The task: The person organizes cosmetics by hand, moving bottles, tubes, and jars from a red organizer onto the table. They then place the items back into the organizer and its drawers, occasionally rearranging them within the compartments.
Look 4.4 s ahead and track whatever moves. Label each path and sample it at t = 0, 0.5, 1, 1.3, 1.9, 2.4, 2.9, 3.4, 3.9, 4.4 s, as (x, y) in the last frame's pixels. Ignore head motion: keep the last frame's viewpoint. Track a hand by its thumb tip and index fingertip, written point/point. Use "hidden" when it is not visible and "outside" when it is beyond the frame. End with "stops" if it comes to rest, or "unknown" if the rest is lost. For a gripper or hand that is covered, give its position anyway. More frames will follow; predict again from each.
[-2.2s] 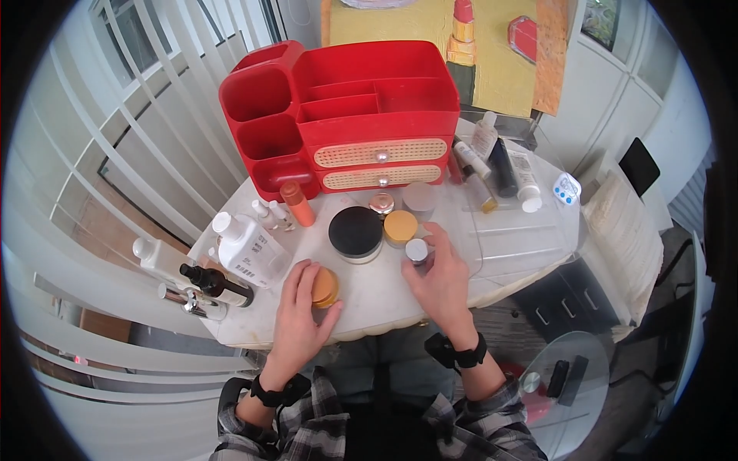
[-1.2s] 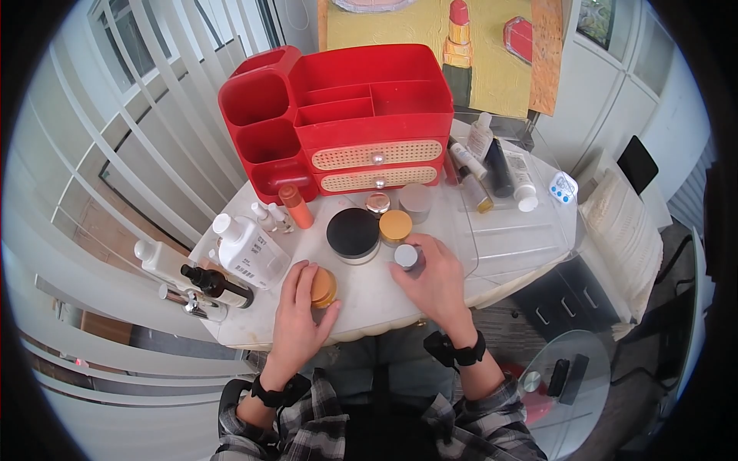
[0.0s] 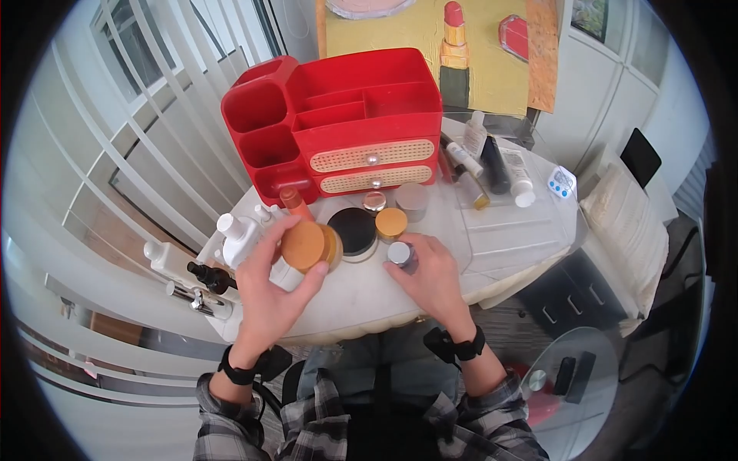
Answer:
amber jar with gold lid: (310, 247) (338, 51) (319, 60) (318, 73) (325, 83) stops
small clear bottle with white label: (474, 135) (474, 135) (474, 135) (474, 135) (474, 135) (474, 135) (474, 135) (474, 135) (479, 139) (502, 123)
left hand: (321, 265)/(296, 218) (353, 46)/(319, 26) (328, 49)/(303, 40) (328, 72)/(307, 59) (328, 87)/(309, 74) (326, 89)/(314, 78) (333, 86)/(313, 76) (483, 97)/(471, 65) (483, 141)/(477, 118) (505, 116)/(490, 98)

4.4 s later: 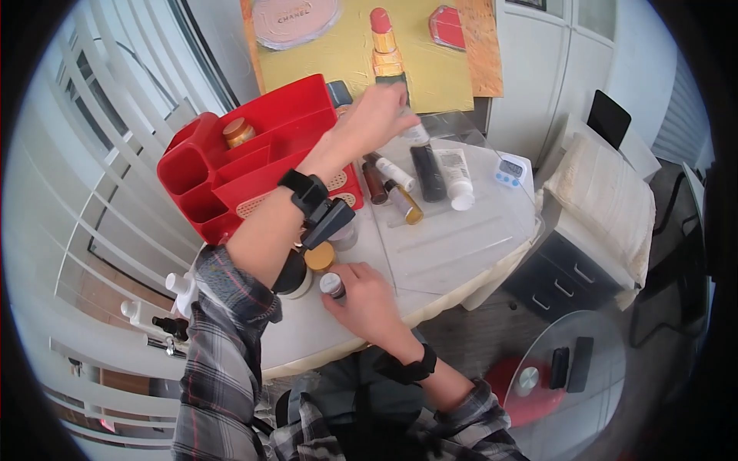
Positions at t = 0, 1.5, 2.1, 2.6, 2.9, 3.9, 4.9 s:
small clear bottle with white label: (413, 129) (267, 114) (265, 107) stops
white squeeze tube: (455, 179) (455, 179) (455, 179) (462, 198) (464, 193) (283, 71) (277, 83)
left hand: (415, 121)/(396, 106) (266, 97)/(250, 69) (488, 192)/(463, 166) (479, 197)/(461, 182) (477, 200)/(459, 181) (296, 73)/(291, 70) (274, 95)/(245, 50)

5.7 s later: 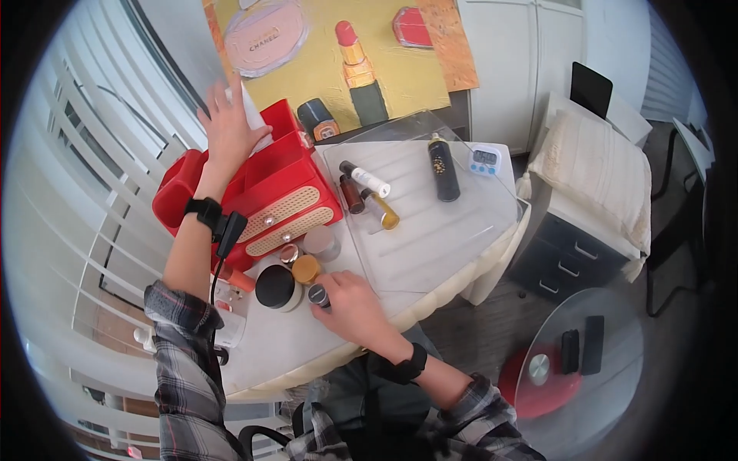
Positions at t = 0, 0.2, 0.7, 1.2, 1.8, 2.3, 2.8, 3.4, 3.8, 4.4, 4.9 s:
white squeeze tube: (253, 115) (233, 115) stops
dark spray bottle with gold collar: (443, 168) (443, 168) (444, 170) (413, 109) (254, 91) (269, 105) (269, 103) (260, 106) (251, 111) stops
yellow oil bottle with black cap: (382, 210) (382, 210) (382, 210) (382, 210) (382, 210) (382, 210) (382, 210) (382, 210) (382, 210) (385, 214) (336, 143)
left hand: (263, 123)/(240, 72) (352, 107)/(327, 71) (460, 167)/(429, 160) (427, 118)/(406, 110) (273, 94)/(247, 89) (285, 113)/(260, 108) (284, 115)/(255, 105) (279, 126)/(271, 132) (277, 120)/(272, 123) (395, 201)/(375, 191) (339, 151)/(317, 123)

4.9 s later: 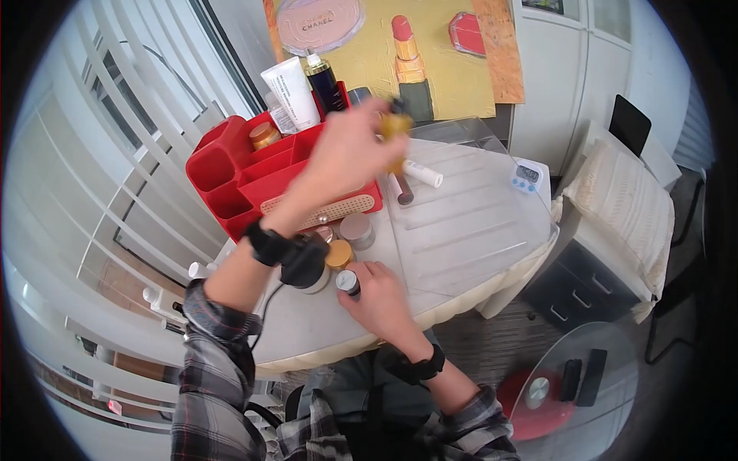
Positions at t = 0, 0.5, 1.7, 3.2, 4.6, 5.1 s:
yellow oil bottle with black cap: (395, 133) (272, 117) (279, 124) stops
brown bottle with black cap: (402, 190) (402, 190) hidden (327, 93) (320, 101) (318, 104)
left hand: (399, 142)/(378, 110) (281, 116)/(263, 107) (423, 174)/(413, 167) (336, 105)/(329, 97) (335, 102)/(317, 86) (433, 187)/(428, 166)

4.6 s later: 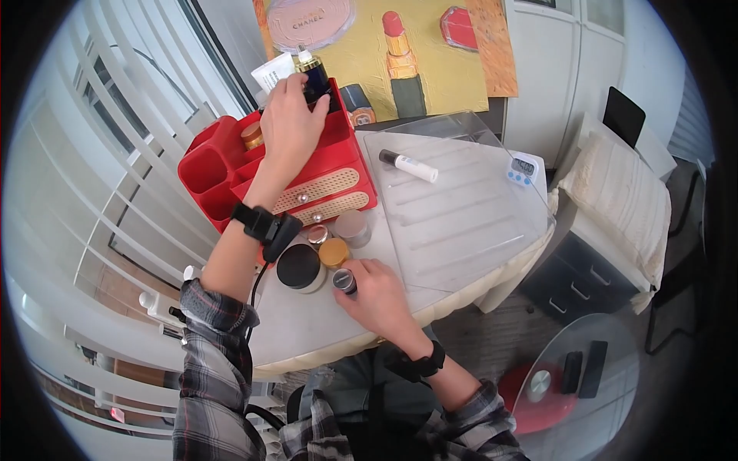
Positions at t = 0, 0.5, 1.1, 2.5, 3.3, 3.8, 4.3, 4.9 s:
small blue bottle with silver cap: (345, 281) (345, 282) (346, 282) (345, 282) (345, 283) (346, 283) (342, 281) (309, 244)
slim white bottle with black cap: (411, 166) (408, 165) (410, 180) (318, 78) (327, 88) stops
left hand: (327, 98)/(308, 83) (428, 182)/(422, 161) (417, 191)/(406, 165) (327, 88)/(302, 77) (329, 91)/(308, 80) (324, 201)/(315, 172) (344, 294)/(337, 271) (314, 250)/(307, 235)

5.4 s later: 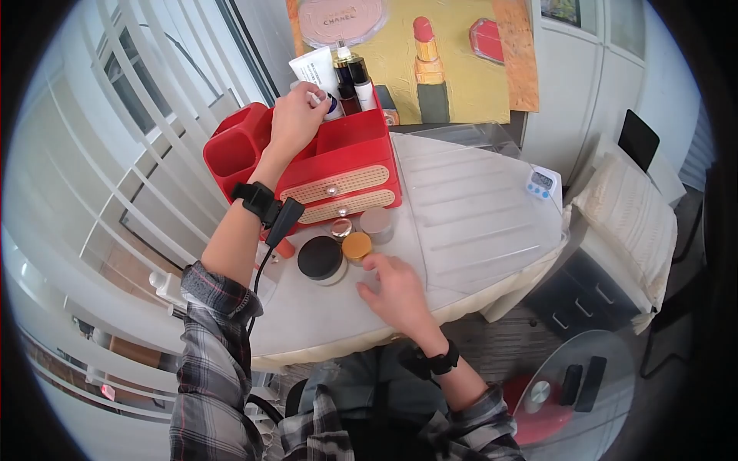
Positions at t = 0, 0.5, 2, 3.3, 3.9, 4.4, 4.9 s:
small blue bottle with silver cap: (324, 103) (327, 106) (359, 126) (349, 126) (326, 305) stops
left hand: (328, 102)/(319, 99) (336, 106)/(320, 95) (359, 129)/(347, 121) (352, 141)/(338, 127) (328, 315)/(318, 293) (306, 313)/(287, 286) (238, 279)/(194, 240)

